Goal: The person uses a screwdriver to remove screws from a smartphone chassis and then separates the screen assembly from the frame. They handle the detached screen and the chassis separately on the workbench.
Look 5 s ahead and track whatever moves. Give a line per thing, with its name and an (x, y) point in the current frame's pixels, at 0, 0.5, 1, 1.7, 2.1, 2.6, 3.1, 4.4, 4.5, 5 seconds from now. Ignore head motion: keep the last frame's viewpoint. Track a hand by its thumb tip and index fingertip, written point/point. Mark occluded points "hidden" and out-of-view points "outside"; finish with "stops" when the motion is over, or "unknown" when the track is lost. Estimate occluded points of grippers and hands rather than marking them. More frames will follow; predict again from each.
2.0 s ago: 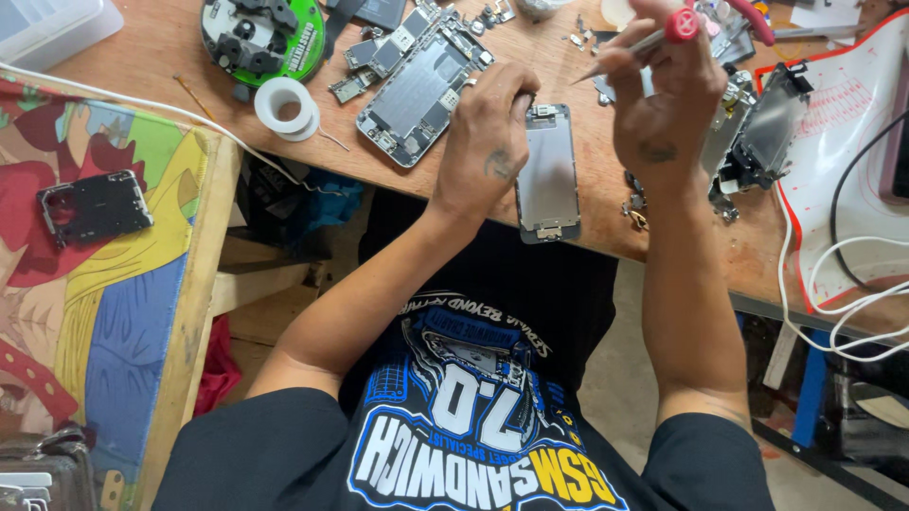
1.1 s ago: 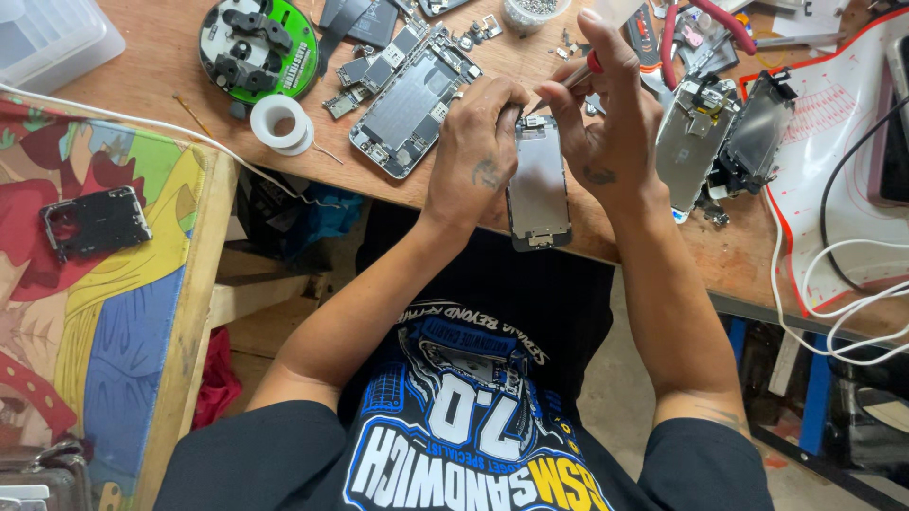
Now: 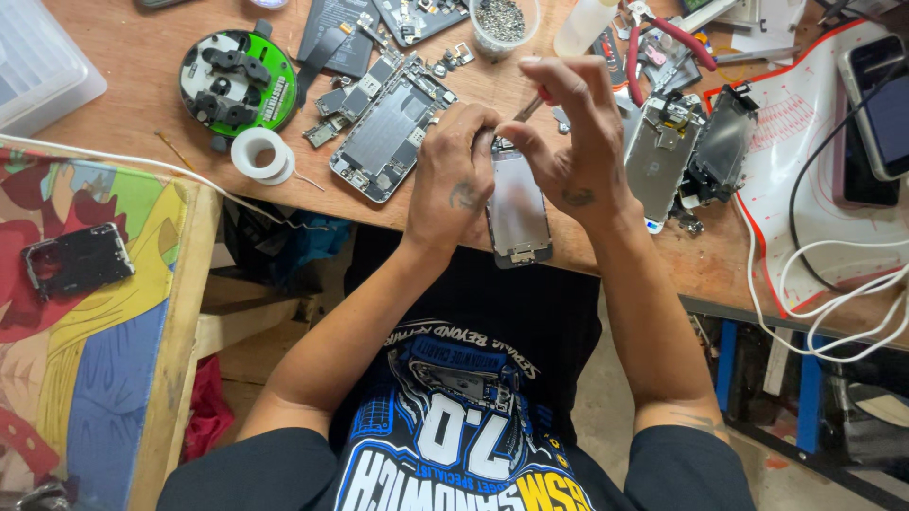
red-capped precision screwdriver: (528, 109) (525, 120) (532, 112) (537, 109) (534, 107) (545, 106) (554, 103) (557, 89) (563, 126) (545, 138)
left hand: (490, 129)/(497, 125) (501, 134)/(507, 122) (503, 138)/(505, 126) (492, 141)/(502, 125) (492, 141)/(501, 121) (510, 159)/(508, 128) (506, 144)/(505, 138) (503, 123)/(502, 123) stops
right hand: (510, 126)/(536, 63) (514, 117)/(532, 64) (524, 113)/(546, 49) (528, 111)/(557, 41) (520, 119)/(549, 48) (538, 104)/(569, 40) (550, 99)/(589, 37) (554, 104)/(557, 55) (537, 129)/(539, 85) (519, 144)/(517, 126)

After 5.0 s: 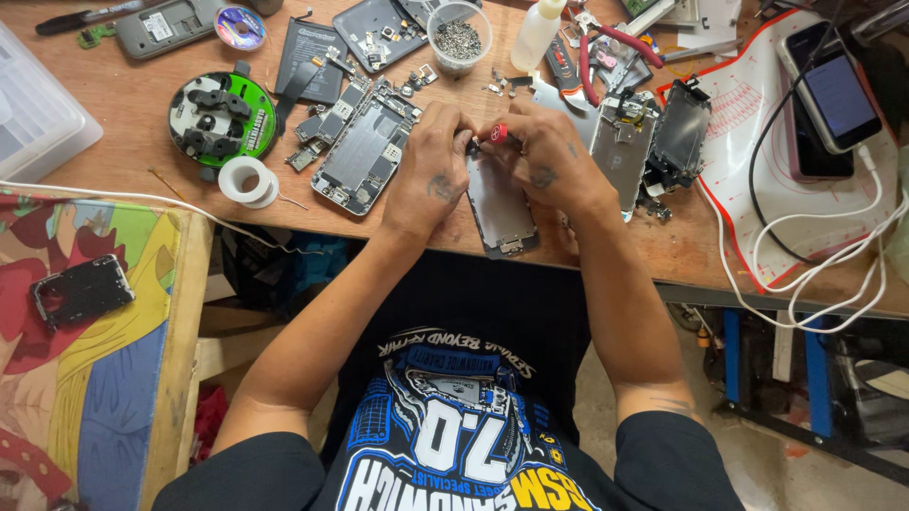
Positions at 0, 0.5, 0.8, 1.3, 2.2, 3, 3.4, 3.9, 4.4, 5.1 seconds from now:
red-capped precision screwdriver: (508, 141) (521, 119) (510, 65) (514, 44) (526, 129) (512, 131) (520, 127) (523, 124) (520, 125) (516, 132)
left hand: (467, 131)/(466, 133) (468, 133)/(467, 133) (466, 136)/(467, 134) (463, 133)/(464, 132) (485, 144)/(479, 136) (466, 124)/(468, 129) (465, 124)/(462, 127) (458, 118)/(454, 125) (449, 122)/(450, 131) (475, 122)/(472, 131)
right hand: (484, 149)/(480, 132) (491, 122)/(492, 109) (487, 61)/(492, 56) (492, 51)/(513, 55) (508, 137)/(505, 121) (489, 141)/(492, 127) (497, 132)/(498, 125) stops

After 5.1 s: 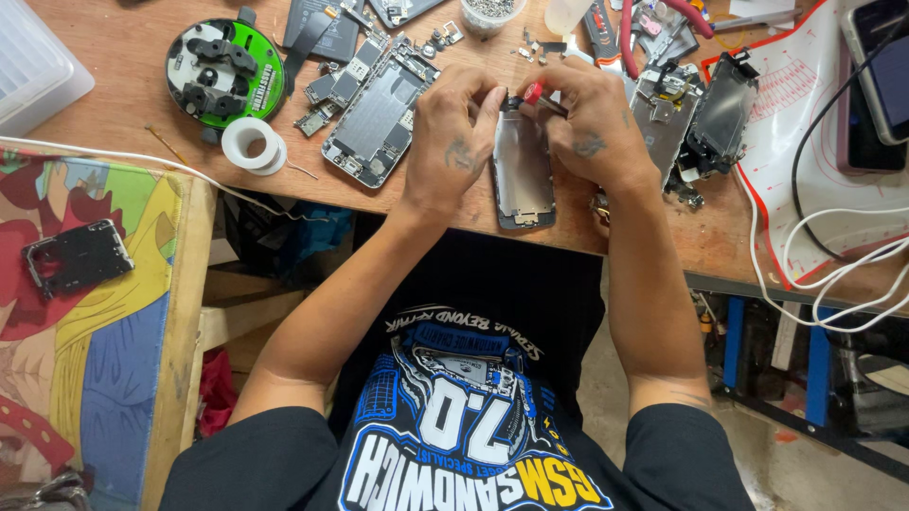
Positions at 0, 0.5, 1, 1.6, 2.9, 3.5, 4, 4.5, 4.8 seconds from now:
red-capped precision screwdriver: (547, 102) (543, 98) (547, 88) (543, 90) (610, 53) (541, 101) (573, 90) (615, 108) (594, 121)
left hand: (504, 89)/(499, 99) (503, 109)/(492, 106) (485, 99)/(479, 109) (488, 104)/(479, 111) (496, 111)/(497, 89) (492, 112)/(491, 107) (488, 111)/(491, 106) (496, 105)/(493, 102) (495, 93)/(495, 94)
right hand: (532, 105)/(529, 86) (525, 106)/(527, 91) (528, 89)/(533, 90) (531, 91)/(526, 88) (587, 38)/(563, 52) (533, 108)/(511, 93) (558, 79)/(544, 80) (609, 106)/(611, 102) (578, 121)/(576, 117)

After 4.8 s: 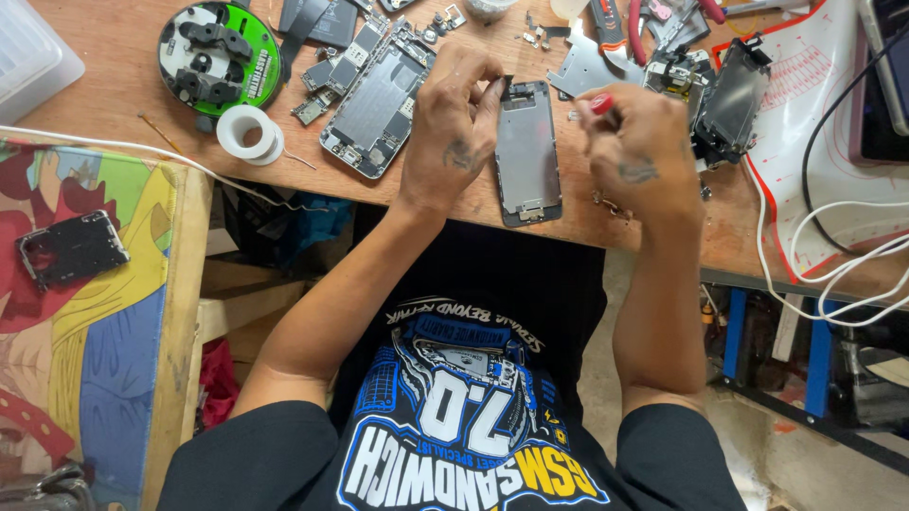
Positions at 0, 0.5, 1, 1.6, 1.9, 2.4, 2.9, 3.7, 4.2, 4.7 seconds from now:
red-capped precision screwdriver: (604, 112) (603, 91) (625, 96) (636, 86) (631, 86) (626, 87) (625, 86) (609, 81) (618, 75) (601, 81)
black phone screen assembly with metal backplate: (527, 153) (531, 110) (500, 85) (493, 87) (493, 87) (490, 86) stops
left hand: (502, 82)/(502, 82) (518, 82)/(488, 19) (500, 84)/(486, 37) (509, 89)/(480, 37) (511, 88)/(480, 36) (508, 89)/(480, 41) (509, 89)/(480, 40) stops
right hand: (587, 112)/(585, 107) (552, 89)/(563, 42) (638, 49)/(603, 71) (629, 71)/(681, 63) (622, 73)/(670, 71) (621, 72)/(665, 71) (623, 71)/(667, 64) (597, 78)/(645, 64) (599, 77)/(654, 46) (591, 75)/(640, 48)

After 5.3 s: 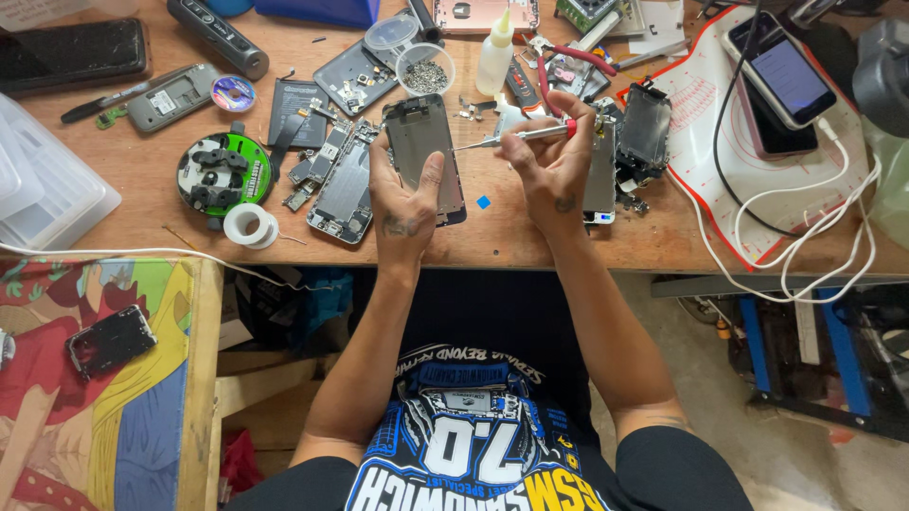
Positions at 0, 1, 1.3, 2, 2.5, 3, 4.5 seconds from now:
red-capped precision screwdriver: (523, 136) (525, 134) (525, 135) (537, 126) (506, 138) (488, 144) (530, 138)
right hand: (508, 136)/(550, 97) (511, 138)/(557, 89) (509, 133)/(553, 90) (526, 122)/(591, 73) (474, 147)/(476, 153) (463, 148)/(467, 153) (529, 131)/(553, 105)

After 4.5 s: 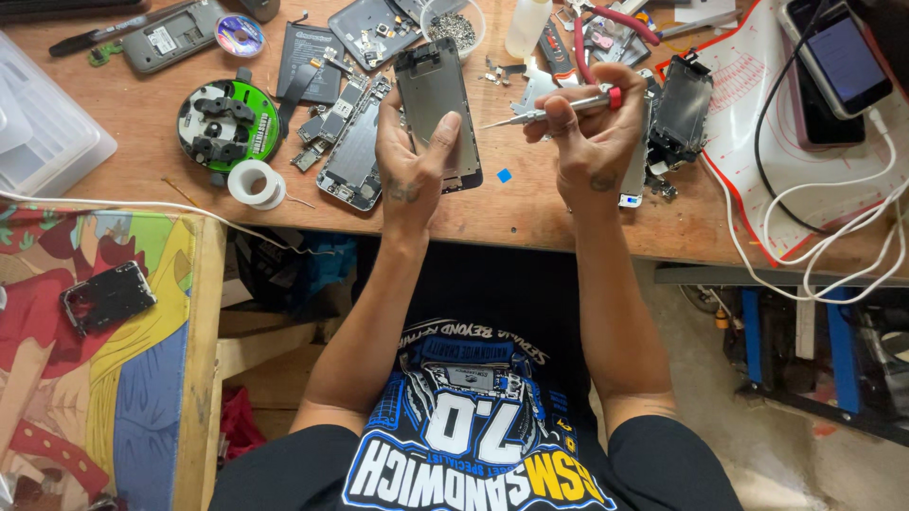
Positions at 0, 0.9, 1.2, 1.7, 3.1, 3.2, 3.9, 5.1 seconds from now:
red-capped precision screwdriver: (560, 109) (543, 117) (538, 112) (539, 111) (544, 113) (546, 111) (567, 105) (480, 91)
black phone screen assembly with metal backplate: (438, 118) (426, 114) (422, 114) (424, 116) (430, 117) (431, 118) (432, 116) (384, 117)
left hand: (453, 118)/(426, 84) (447, 117)/(408, 81) (442, 116)/(405, 81) (444, 118)/(407, 81) (450, 120)/(413, 82) (449, 121)/(414, 84) (451, 119)/(412, 83) (390, 131)/(363, 115)
right hand: (560, 102)/(588, 73) (535, 105)/(570, 96) (523, 112)/(566, 88) (522, 115)/(569, 71) (532, 108)/(574, 63) (530, 114)/(578, 60) (560, 103)/(626, 41) (484, 98)/(492, 88)

